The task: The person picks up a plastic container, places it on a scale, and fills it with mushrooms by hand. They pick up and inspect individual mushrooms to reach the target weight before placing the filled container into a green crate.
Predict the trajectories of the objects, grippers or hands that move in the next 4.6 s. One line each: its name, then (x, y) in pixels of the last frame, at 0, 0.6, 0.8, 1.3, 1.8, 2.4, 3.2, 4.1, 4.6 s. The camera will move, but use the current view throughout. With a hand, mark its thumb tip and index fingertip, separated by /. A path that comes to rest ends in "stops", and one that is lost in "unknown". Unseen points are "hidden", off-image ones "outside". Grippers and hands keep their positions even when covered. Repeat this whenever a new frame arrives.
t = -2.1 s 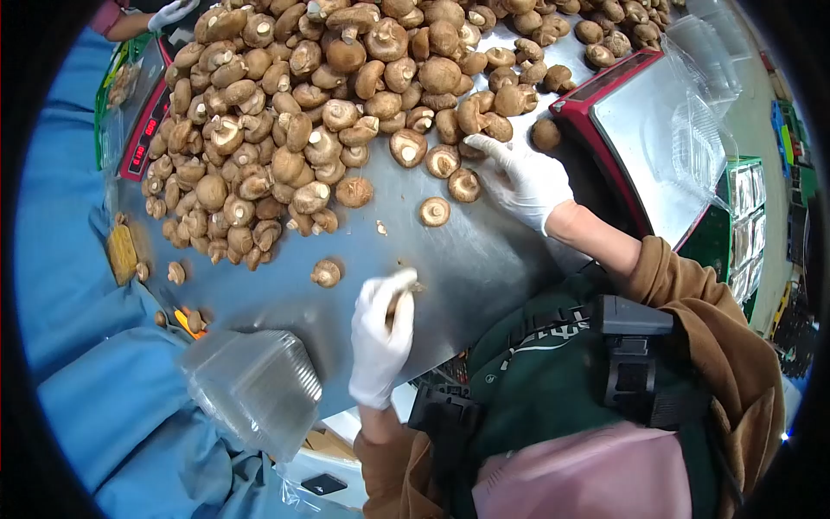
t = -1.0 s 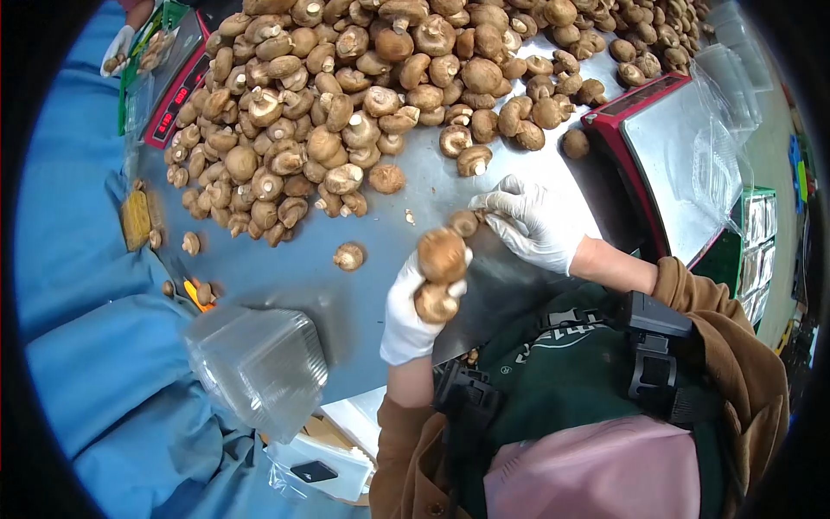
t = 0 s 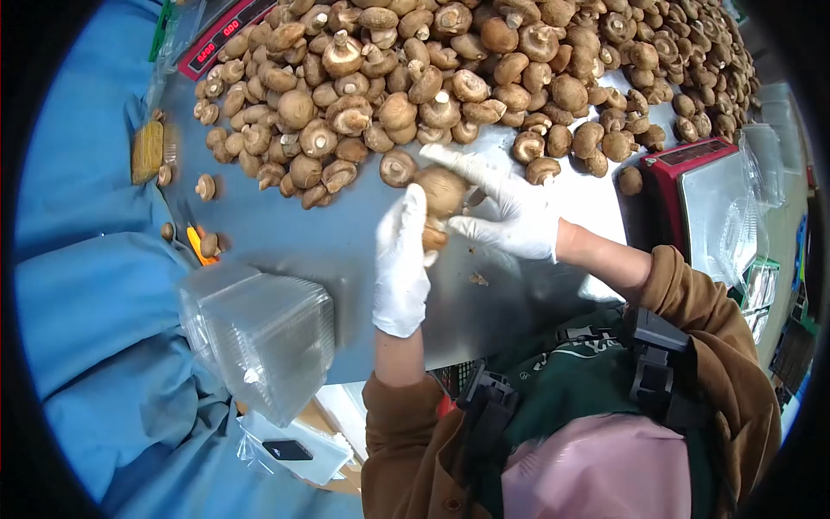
large brown mushroom: (440, 191) (463, 224) (469, 233) (470, 257) (452, 317) (346, 307) (381, 224) (680, 243) (788, 255)
brown mushroom: (432, 235) (381, 277) (379, 269) (451, 329) (442, 374) (376, 324) (390, 279) (652, 305) (771, 278)
small brown mushroom: (390, 237) (390, 237) (390, 237) (390, 237) (390, 237) (377, 232) (437, 229) (707, 254) (759, 262)
left hand: (413, 192)/(430, 195) (391, 265)/(358, 253) (392, 255)/(361, 246) (433, 283)/(441, 270) (449, 342)/(451, 338) (355, 290)/(349, 271) (377, 240)/(363, 210) (676, 263)/(670, 192) (782, 265)/(792, 239)
right hand: (454, 219)/(433, 152) (492, 209)/(445, 228) (502, 224)/(452, 235) (473, 299)/(451, 229) (460, 355)/(433, 291) (389, 249)/(378, 241) (456, 212)/(415, 187) (704, 264)/(722, 214) (759, 264)/(767, 242)

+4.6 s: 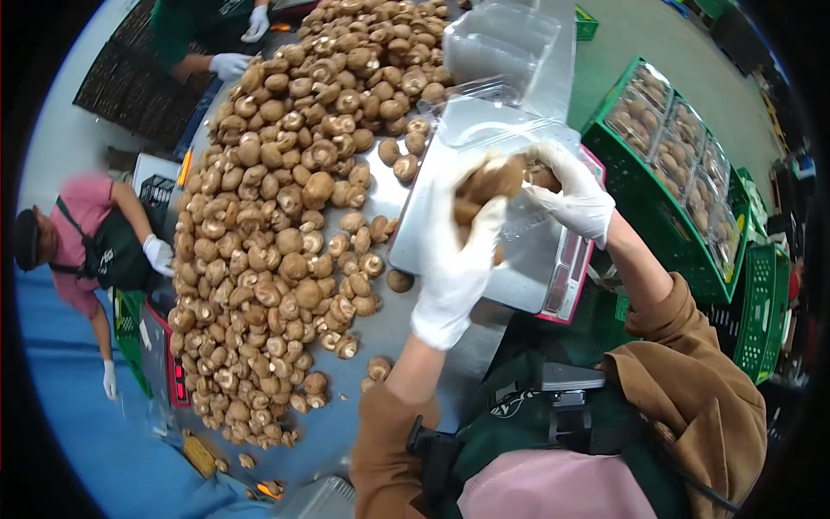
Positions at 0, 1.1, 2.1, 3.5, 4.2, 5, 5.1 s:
left hand: (502, 202)/(481, 155) (406, 467)/(402, 451) (410, 482)/(400, 463) (333, 382)/(279, 397) (350, 403)/(298, 410) (387, 353)/(381, 336) (380, 369)/(376, 349)
right hand: (533, 192)/(518, 158) (346, 362)/(323, 352) (367, 383)/(354, 382) (283, 320)/(271, 287) (277, 359)/(272, 341) (312, 338)/(316, 320) (313, 352)/(313, 333)

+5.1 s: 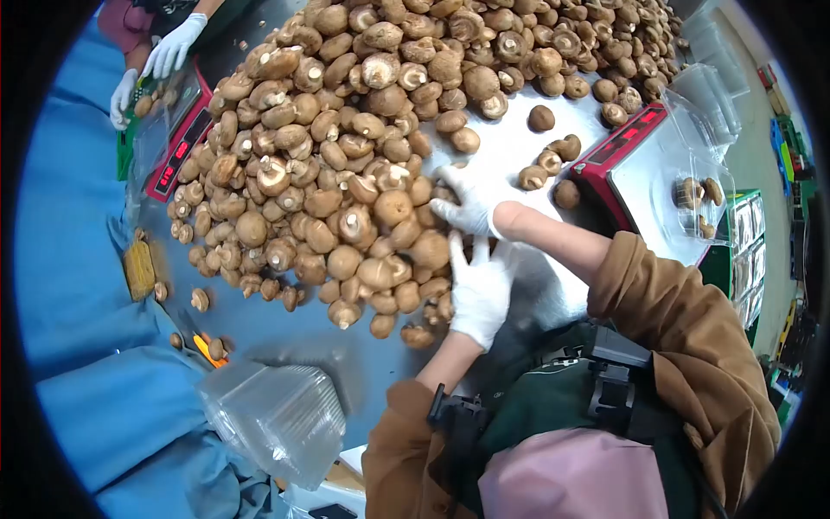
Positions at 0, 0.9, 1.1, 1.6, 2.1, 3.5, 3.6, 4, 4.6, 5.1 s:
large brown mushroom: hidden hidden hidden hidden (362, 155) (388, 146) (385, 154) (414, 207) hidden hidden
brown mushroom: hidden hidden hidden hidden hidden (303, 217) (307, 247) (302, 252) (297, 260) hidden
round brown mushroom: hidden hidden hidden hidden hidden (267, 165) (267, 165) (267, 169) (272, 214) (220, 165)
left hand: (504, 270)/(511, 245) (475, 326)/(419, 299) (467, 333)/(419, 305) (371, 240)/(342, 214) (381, 161)/(359, 129) (272, 227)/(292, 194) (260, 239)/(284, 231) (292, 171)/(251, 151) (245, 221)/(276, 183) (242, 153)/(204, 159)
right hand: (432, 204)/(441, 184) (471, 196)/(473, 177) (499, 202)/(489, 163) (517, 227)/(515, 197) (496, 190)/(489, 162) (424, 133)/(373, 131) (422, 139)/(371, 138) (415, 174)/(394, 196) (430, 148)/(416, 147) (444, 144)/(441, 141)

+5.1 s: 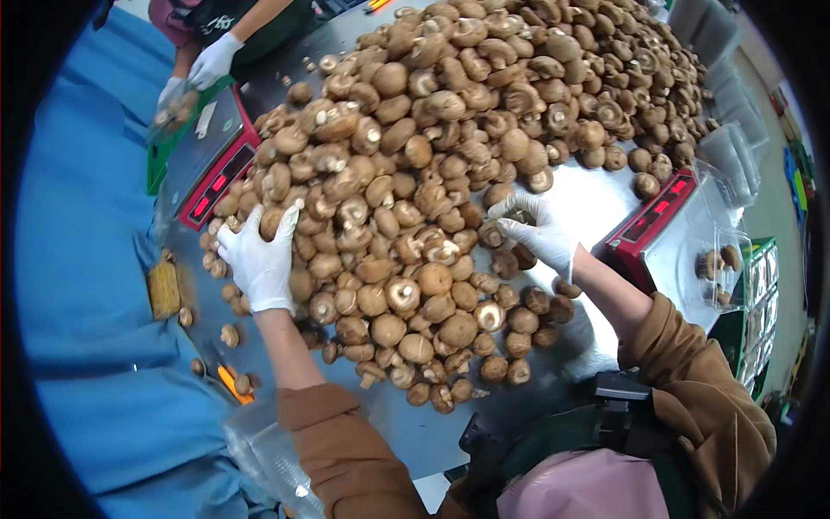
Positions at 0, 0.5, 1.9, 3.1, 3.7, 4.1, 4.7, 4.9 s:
brown mushroom: hidden hidden (480, 367) (563, 297) hidden hidden hidden hidden
round brown mushroom: (272, 223) (331, 254) (504, 340) (606, 266) (762, 269) hidden hidden hidden
pair of brown mushrooms: hidden hidden (530, 157) (645, 272) (756, 273) hidden hidden hidden
large brown mushroom: hidden hidden hidden hidden hidden hidden (523, 264) (545, 295)
left hand: (294, 211)/(252, 208) (350, 243)/(322, 233) (476, 316)/(497, 307) (531, 218)/(582, 208) (758, 276)/(758, 240) (745, 284)/(759, 240) (531, 267)/(513, 243) (538, 300)/(530, 266)
right hand: (497, 224)/(493, 219) (520, 155)/(499, 144) (524, 172)/(532, 131) (662, 247)/(629, 220) (749, 280)/(756, 244) (750, 264)/(745, 241) (661, 354)/(658, 339) (589, 327)/(580, 310)

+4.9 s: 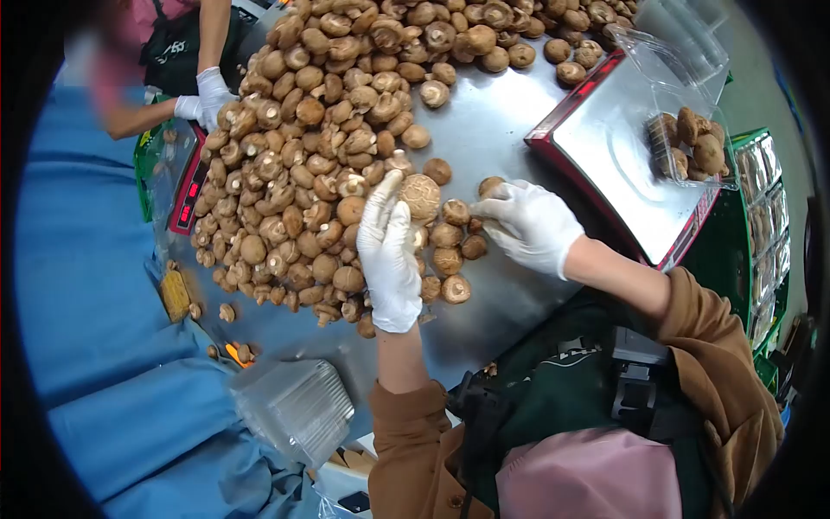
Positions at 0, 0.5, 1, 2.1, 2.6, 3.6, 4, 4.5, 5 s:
large brown mushroom: (419, 197) (368, 193) (419, 167) (717, 149) (719, 151) (696, 147) (694, 151) (683, 135) (683, 135)
round brown mushroom: (492, 189) (447, 200) (478, 195) (753, 156) (709, 120) (723, 120) stops
left hand: (403, 202)/(394, 173) (360, 186)/(370, 186) (406, 176)/(417, 159) (712, 166)/(731, 134) (702, 171)/(719, 146) (661, 80)/(658, 65) (692, 163)/(701, 136) (645, 57)/(624, 47) (656, 142)/(652, 96)
right hand: (492, 225)/(477, 208) (455, 198)/(433, 184) (498, 187)/(461, 190) (763, 159)/(759, 133) (719, 126)/(719, 114) (746, 147)/(738, 133) (727, 165)/(723, 144) (725, 170)/(723, 149) (741, 169)/(722, 154)

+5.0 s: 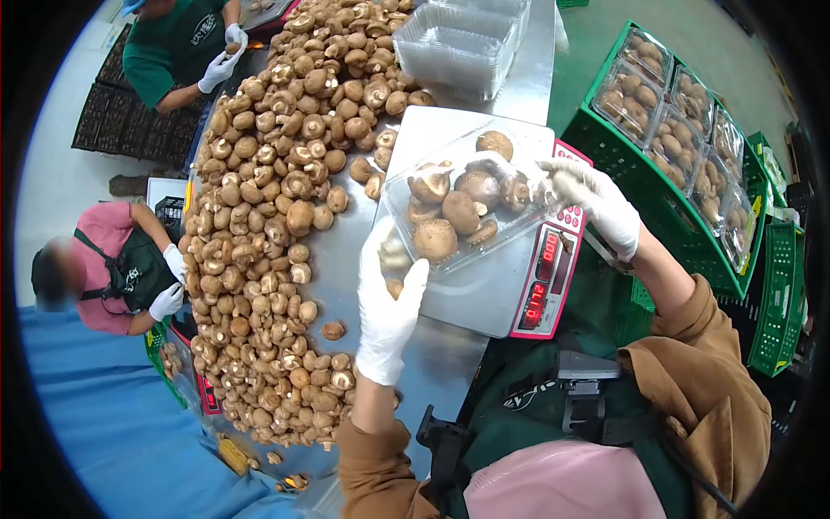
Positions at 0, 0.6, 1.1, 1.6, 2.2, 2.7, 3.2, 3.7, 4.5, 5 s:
clear plastic clamshell container: (464, 199) (458, 193) (460, 192) (658, 153) (747, 175) stops
clear plastic clamshell container: hidden hidden hidden (444, 58) (444, 58) (444, 58) (458, 28) outside (467, 217) (505, 247)
left hand: (414, 262)/(387, 221) (389, 273)/(383, 252) (296, 359)/(300, 339) (396, 321)/(386, 284) (407, 243)/(407, 234) unknown
right hand: (557, 174)/(534, 166) (552, 189)/(538, 172) (475, 111)/(477, 106) (708, 168)/(695, 158) (753, 191)/(753, 192) (493, 39)/(488, 37) (450, 43)/(457, 55) outside (552, 302)/(536, 271) (738, 281)/(746, 272)

